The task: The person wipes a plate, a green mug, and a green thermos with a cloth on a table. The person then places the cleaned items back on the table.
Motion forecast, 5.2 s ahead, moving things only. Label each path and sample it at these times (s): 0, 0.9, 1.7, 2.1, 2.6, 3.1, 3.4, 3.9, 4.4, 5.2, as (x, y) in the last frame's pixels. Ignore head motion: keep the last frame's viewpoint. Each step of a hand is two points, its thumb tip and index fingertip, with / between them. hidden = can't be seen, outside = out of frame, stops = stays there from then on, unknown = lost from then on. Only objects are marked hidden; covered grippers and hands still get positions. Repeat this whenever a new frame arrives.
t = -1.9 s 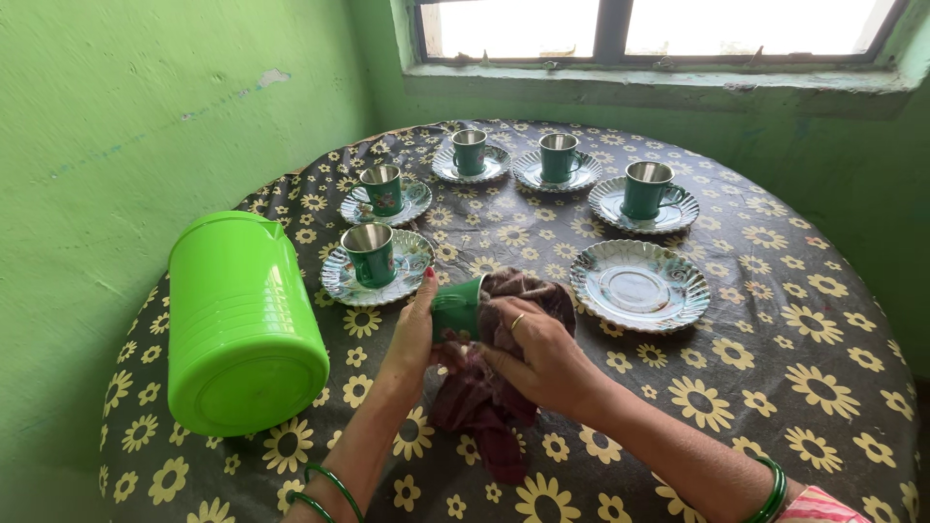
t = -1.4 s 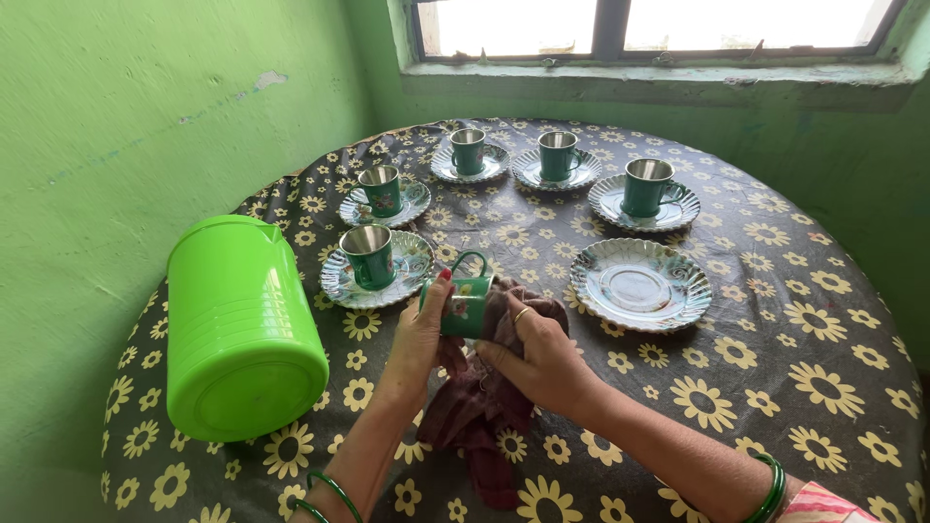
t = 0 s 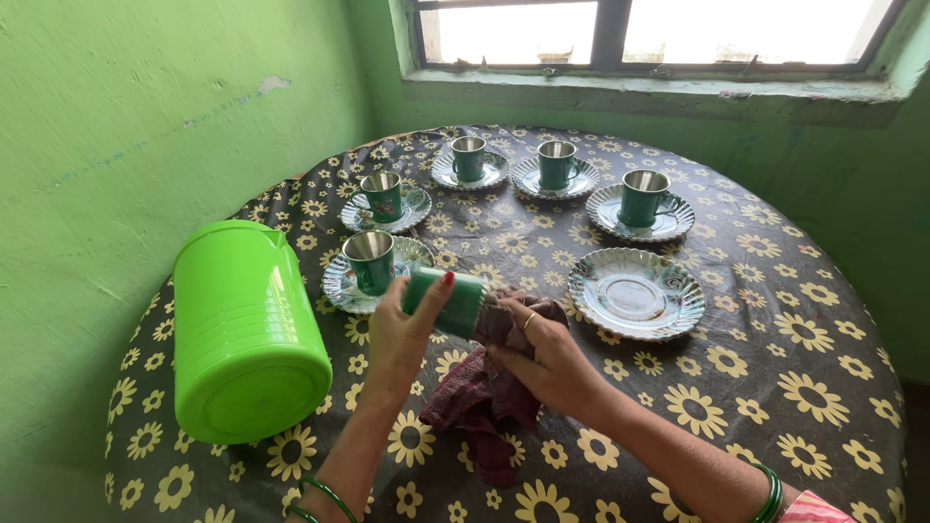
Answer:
green steel-lined mug: (446, 302) (448, 270) (614, 263) (654, 280) (647, 280) stops
maroon checked cloth: (487, 385) (489, 413) (489, 413) (489, 413) (489, 413) (489, 413) (489, 413) (489, 413) (489, 413) (621, 365)
bright green thermos jug: (248, 331) (248, 331) (248, 331) (248, 331) (248, 331) (248, 331) (245, 340) (233, 350) (220, 371) (395, 400)
left hand: (444, 282)/(435, 292) (402, 277)/(425, 262) (611, 282)/(584, 249) (645, 296)/(620, 256) (628, 298)/(595, 250) (416, 234)/(391, 206) (223, 238)/(182, 225) (181, 255)/(194, 267) (176, 253)/(131, 238) (341, 284)/(304, 275)
right hand: (491, 352)/(492, 309) (513, 330)/(513, 272) (654, 226)/(617, 223) (665, 238)/(644, 243) (658, 246)/(654, 245) (543, 303)/(536, 269) (437, 364)/(423, 322) (293, 416)/(291, 322) (371, 416)/(354, 342) (613, 282)/(591, 256)

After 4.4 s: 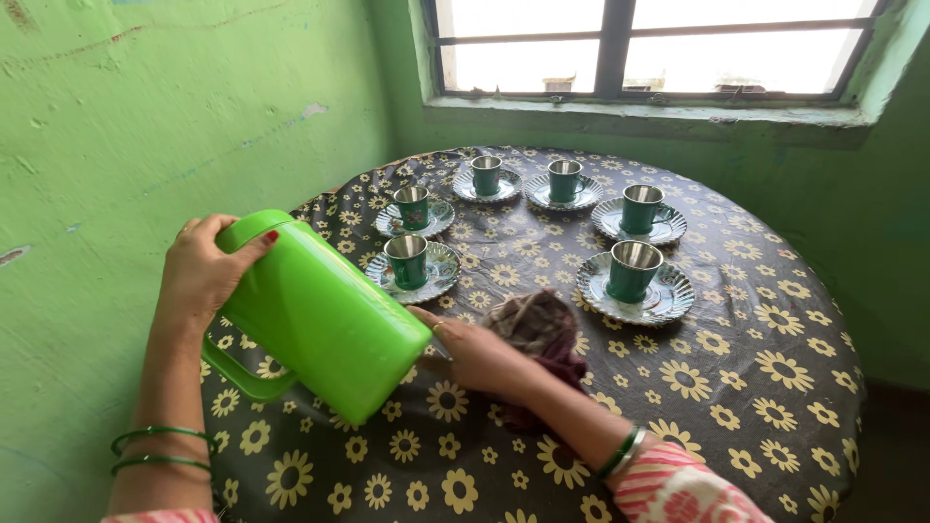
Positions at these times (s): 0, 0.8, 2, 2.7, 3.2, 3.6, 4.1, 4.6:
maroon checked cloth: (535, 337) (612, 315) (499, 277) (542, 274) (499, 279) (489, 277) (464, 285) (522, 277)
bright green thermos jug: (320, 315) (458, 314) (490, 310) (500, 297) stops
left hand: (272, 236)/(235, 226) (402, 257)/(371, 252) (435, 273)/(409, 285) (441, 272)/(412, 283) (469, 331)/(389, 277) (454, 345)/(387, 282) (449, 344)/(389, 283) (451, 335)/(384, 270)
right hand: (419, 364)/(405, 308) (610, 265)/(592, 244) (472, 284)/(475, 245) (508, 247)/(504, 233) (471, 273)/(466, 244) (467, 281)/(462, 240) (422, 263)/(411, 246) (488, 246)/(485, 238)

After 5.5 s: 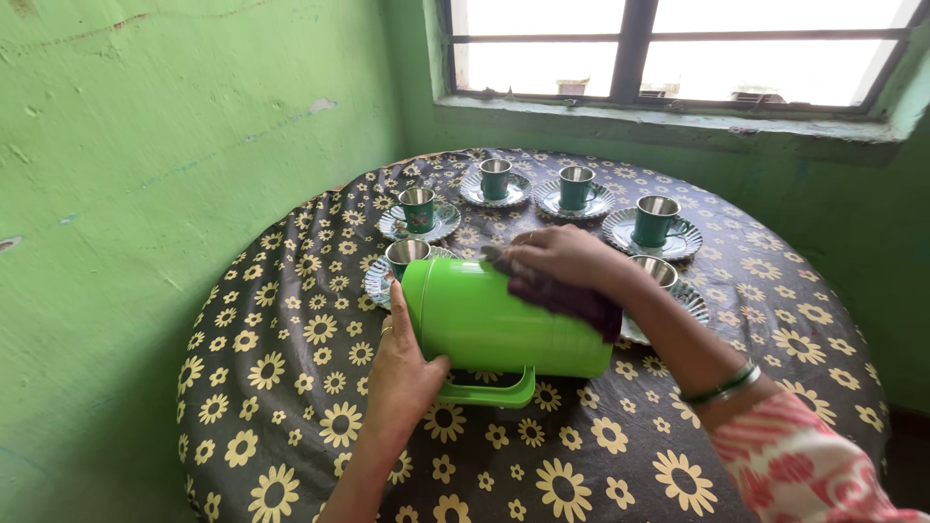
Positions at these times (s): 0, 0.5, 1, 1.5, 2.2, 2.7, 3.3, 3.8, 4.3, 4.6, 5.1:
maroon checked cloth: (557, 291) (561, 308) (585, 296) (598, 300) (595, 314) (547, 309) (546, 289) (481, 301) (436, 291) (462, 309) (546, 295)
bright green thermos jug: (503, 320) (505, 318) (499, 323) (494, 307) (487, 296) (483, 316) (486, 320) (489, 318) (502, 314) (497, 329) (497, 326)
left hand: (451, 348)/(385, 276) (450, 354)/(390, 276) (435, 359)/(403, 307) (431, 348)/(405, 321) (414, 324)/(380, 271) (427, 345)/(381, 273) (452, 366)/(377, 286) (458, 344)/(372, 284) (448, 345)/(391, 285) (448, 361)/(396, 290) (450, 356)/(389, 283)
right hand: (519, 256)/(514, 254) (525, 279)/(521, 249) (587, 256)/(571, 246) (600, 246)/(586, 245) (604, 318)/(588, 271) (563, 321)/(535, 272) (507, 261)/(498, 235) (452, 288)/(437, 262) (426, 318)/(414, 278) (415, 285)/(411, 271) (502, 256)/(500, 252)

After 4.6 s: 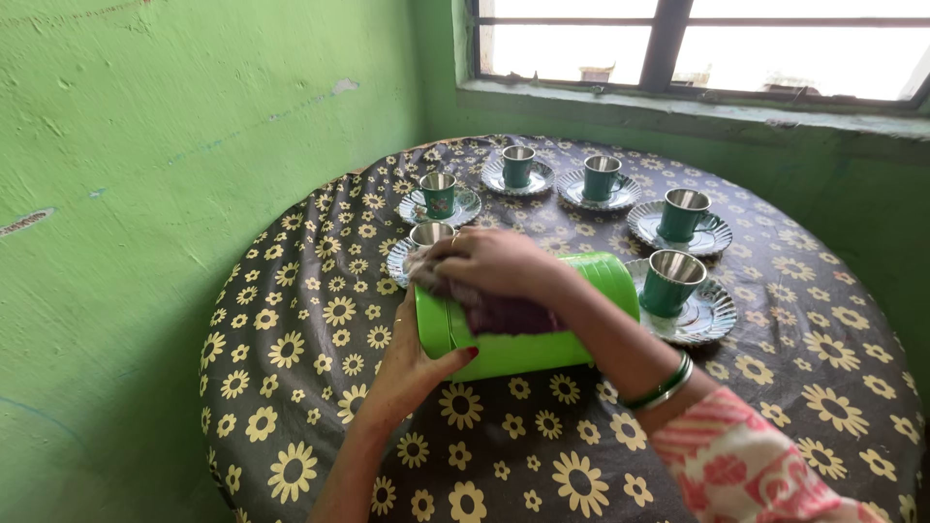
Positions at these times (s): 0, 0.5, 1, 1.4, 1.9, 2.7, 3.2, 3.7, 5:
maroon checked cloth: (487, 299) (571, 288) (548, 287) (537, 298) (541, 287) (534, 293) (619, 294) (651, 222) (601, 228)
bright green thermos jug: (523, 320) (522, 317) (511, 321) (519, 320) (512, 320) (521, 324) (512, 300) (540, 293) (550, 288)
left hand: (474, 350)/(422, 278) (475, 345)/(415, 270) (471, 348)/(416, 273) (475, 346)/(421, 273) (472, 349)/(423, 274) (475, 357)/(425, 278) (470, 333)/(412, 232) (513, 282)/(536, 206) (595, 244)/(507, 112)
right hand: (442, 273)/(437, 260) (529, 247)/(525, 244) (527, 299)/(521, 260) (480, 264)/(485, 253) (527, 300)/(520, 257) (515, 305)/(507, 263) (595, 263)/(576, 232) (660, 205)/(641, 155) (545, 173)/(543, 147)

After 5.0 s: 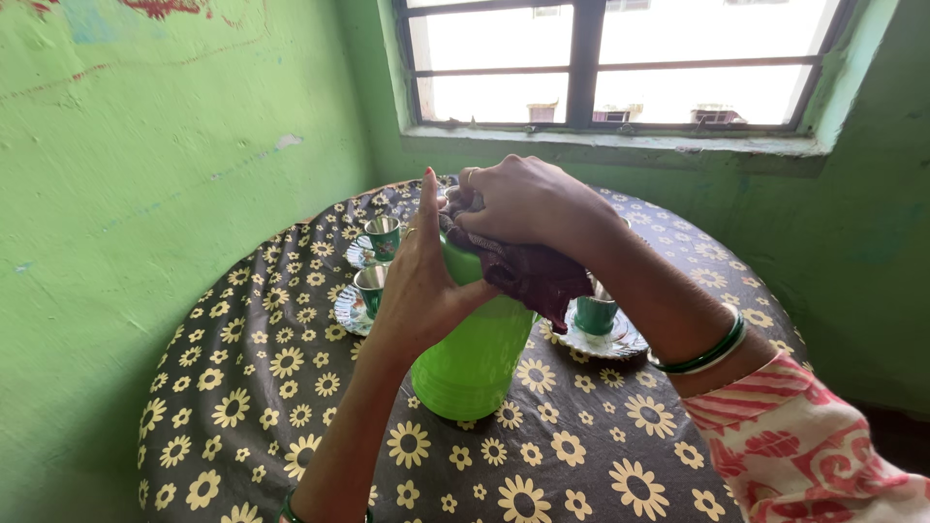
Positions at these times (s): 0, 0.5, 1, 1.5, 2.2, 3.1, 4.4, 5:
maroon checked cloth: (520, 266) (513, 251) (484, 270) (489, 274) (510, 280) (518, 283) (535, 313) (539, 316)
bright green thermos jug: (472, 327) (464, 315) (455, 331) (460, 326) (467, 324) (466, 316) (456, 314) (457, 325)
left hand: (510, 282)/(418, 172) (476, 272)/(387, 176) (459, 290)/(379, 197) (462, 290)/(377, 200) (473, 292)/(377, 205) (462, 281)/(420, 237) (502, 229)/(466, 223) (489, 255)/(470, 233)
right hand: (463, 221)/(463, 196) (506, 226)/(475, 227) (450, 237)/(418, 234) (446, 277)/(443, 229) (496, 242)/(466, 232) (531, 247)/(520, 206) (557, 290)/(553, 255) (541, 295)/(534, 250)

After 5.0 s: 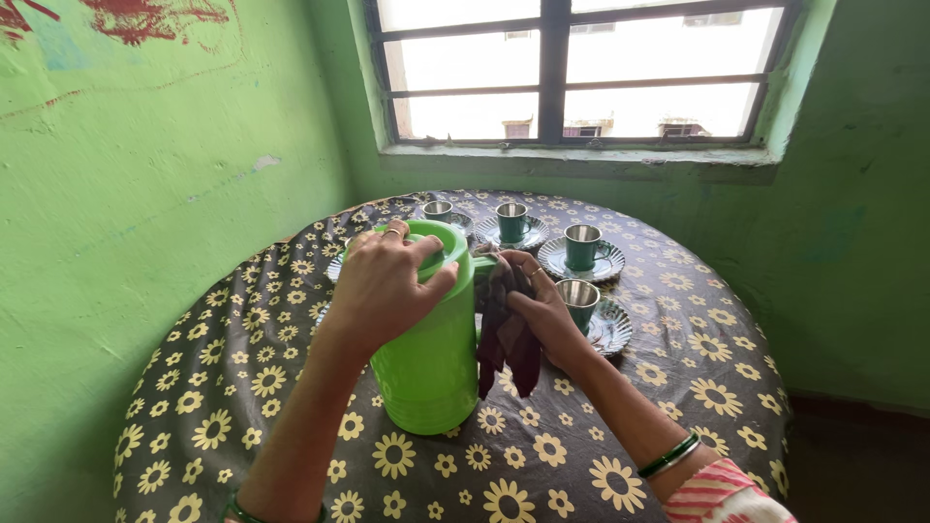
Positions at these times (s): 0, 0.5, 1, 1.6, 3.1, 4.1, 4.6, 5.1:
maroon checked cloth: (506, 323) (520, 385) (500, 322) (468, 326) (519, 384) (494, 316) (528, 382) (459, 413)
bright green thermos jug: (424, 334) (409, 334) (423, 342) (401, 341) (435, 336) (413, 338) (414, 306) (329, 230)
left hand: (452, 265)/(435, 246) (499, 248)/(433, 233) (467, 287)/(450, 250) (425, 278)/(402, 265) (388, 256)/(398, 241) (387, 264)/(399, 245) (339, 247)/(349, 233) (214, 190)/(214, 172)
right hand: (506, 302)/(498, 259) (515, 363)/(502, 317) (501, 307)/(494, 262) (457, 267)/(434, 254) (498, 313)/(477, 317) (451, 253)/(425, 248) (534, 308)/(510, 319) (449, 368)/(426, 355)

